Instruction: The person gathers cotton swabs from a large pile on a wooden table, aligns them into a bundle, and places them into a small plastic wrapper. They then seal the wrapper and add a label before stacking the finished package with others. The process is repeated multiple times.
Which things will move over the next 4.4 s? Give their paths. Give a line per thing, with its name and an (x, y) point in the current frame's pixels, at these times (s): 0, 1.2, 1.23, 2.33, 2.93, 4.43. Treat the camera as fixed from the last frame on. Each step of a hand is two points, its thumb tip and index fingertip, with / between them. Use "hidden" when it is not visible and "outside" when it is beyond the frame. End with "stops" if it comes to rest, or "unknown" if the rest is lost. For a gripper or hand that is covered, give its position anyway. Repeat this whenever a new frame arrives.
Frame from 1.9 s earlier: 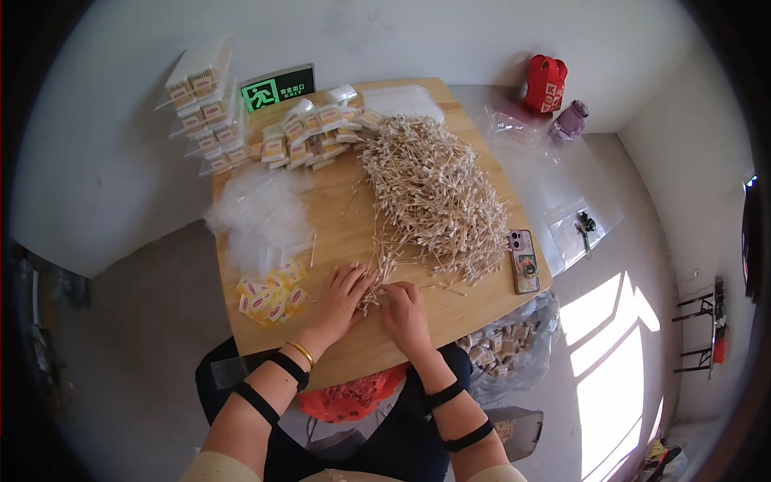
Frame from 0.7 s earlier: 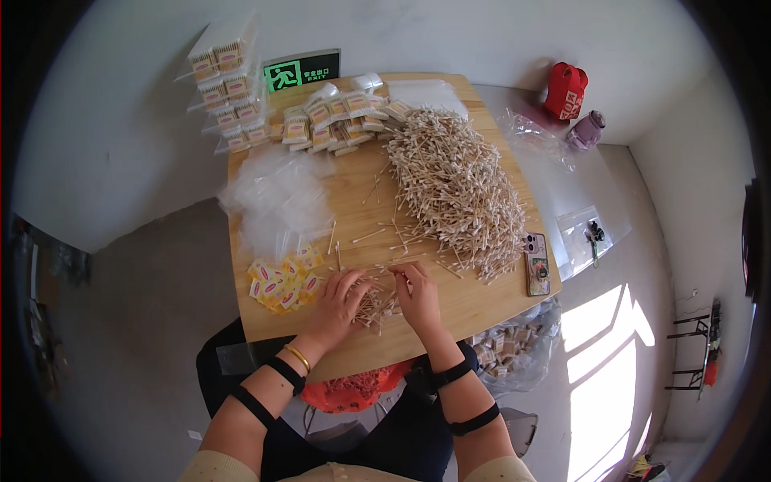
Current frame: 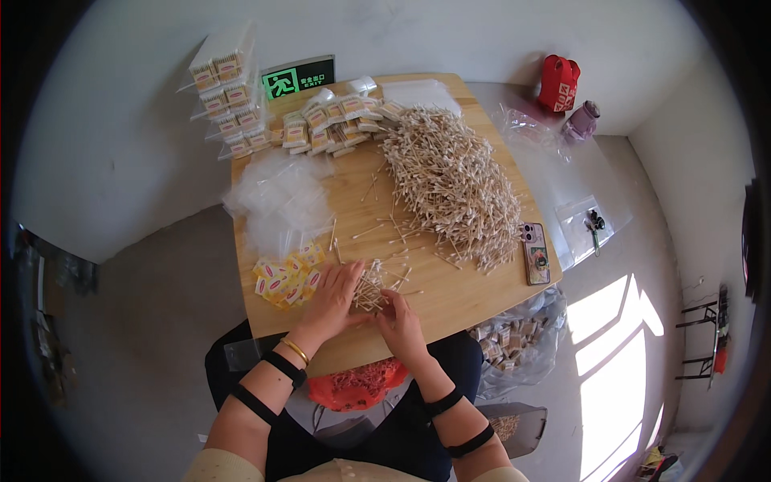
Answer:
left hand: (366, 317)/(361, 261) (373, 320)/(361, 263) (370, 321)/(358, 264) (327, 318)/(319, 309) (310, 298)/(305, 298) (362, 309)/(353, 257)
right hand: (378, 316)/(384, 292) (402, 273)/(397, 251) (401, 274)/(396, 252) (405, 284)/(400, 271) (405, 280)/(399, 271) (417, 276)/(415, 270)

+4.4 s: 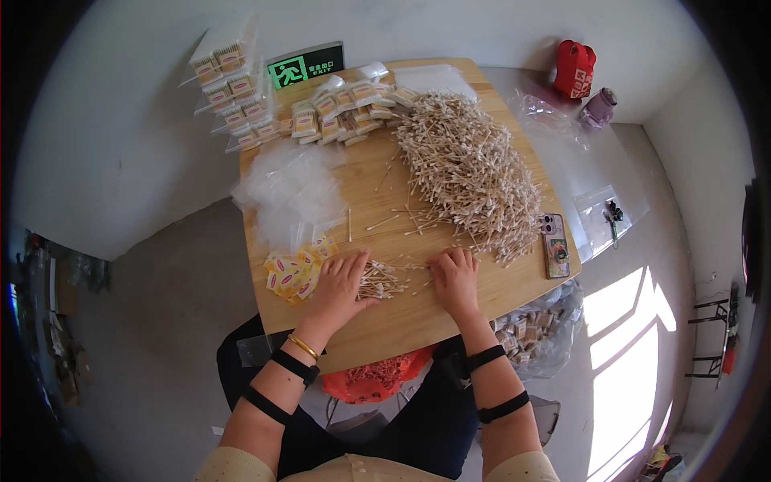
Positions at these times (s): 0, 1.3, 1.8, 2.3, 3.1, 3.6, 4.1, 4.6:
left hand: (376, 303)/(367, 250) (374, 299)/(373, 269) (371, 302)/(379, 274) (378, 297)/(374, 251) (347, 313)/(335, 287) (342, 300)/(338, 293) (342, 297)/(338, 295) (384, 310)/(372, 263)
right hand: (433, 269)/(431, 262) (427, 278)/(425, 260) (439, 270)/(440, 266) (383, 249)/(378, 246) (389, 261)/(389, 252) (359, 302)/(372, 252) (384, 293)/(378, 258) (393, 285)/(387, 260)

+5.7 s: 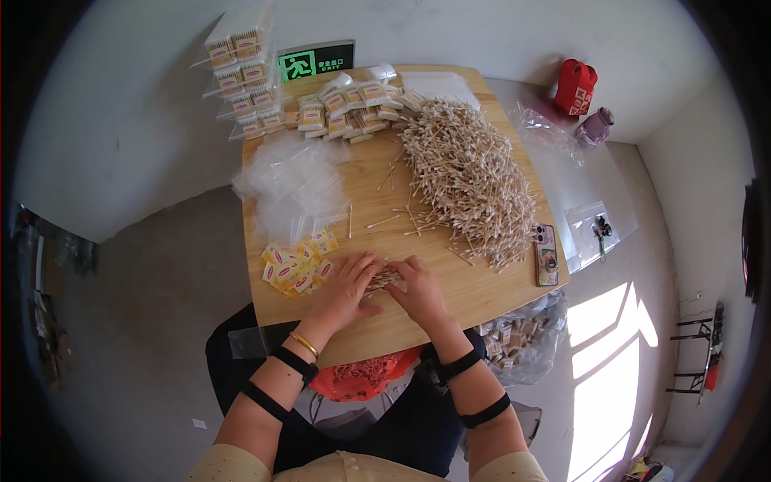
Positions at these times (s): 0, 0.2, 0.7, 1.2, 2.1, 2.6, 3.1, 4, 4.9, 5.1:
small bunch of cotton swabs: (383, 277) (377, 277) (376, 281) (374, 282) (366, 279) (364, 281) (364, 282) (376, 272) (388, 271) (385, 268)
left hand: (377, 302)/(379, 261) (376, 298)/(376, 263) (375, 296)/(371, 268) (375, 298)/(371, 270) (324, 302)/(321, 284) (333, 295)/(330, 291) (360, 308)/(352, 272) (366, 296)/(351, 254) (392, 292)/(377, 249) (390, 285)/(375, 243)
right hand: (388, 288)/(389, 265) (392, 277)/(391, 256) (362, 238)/(360, 232) (367, 250)/(367, 248) (393, 259)/(384, 251) (387, 261)/(380, 253) (386, 262)/(378, 255) (411, 266)/(408, 258) stops

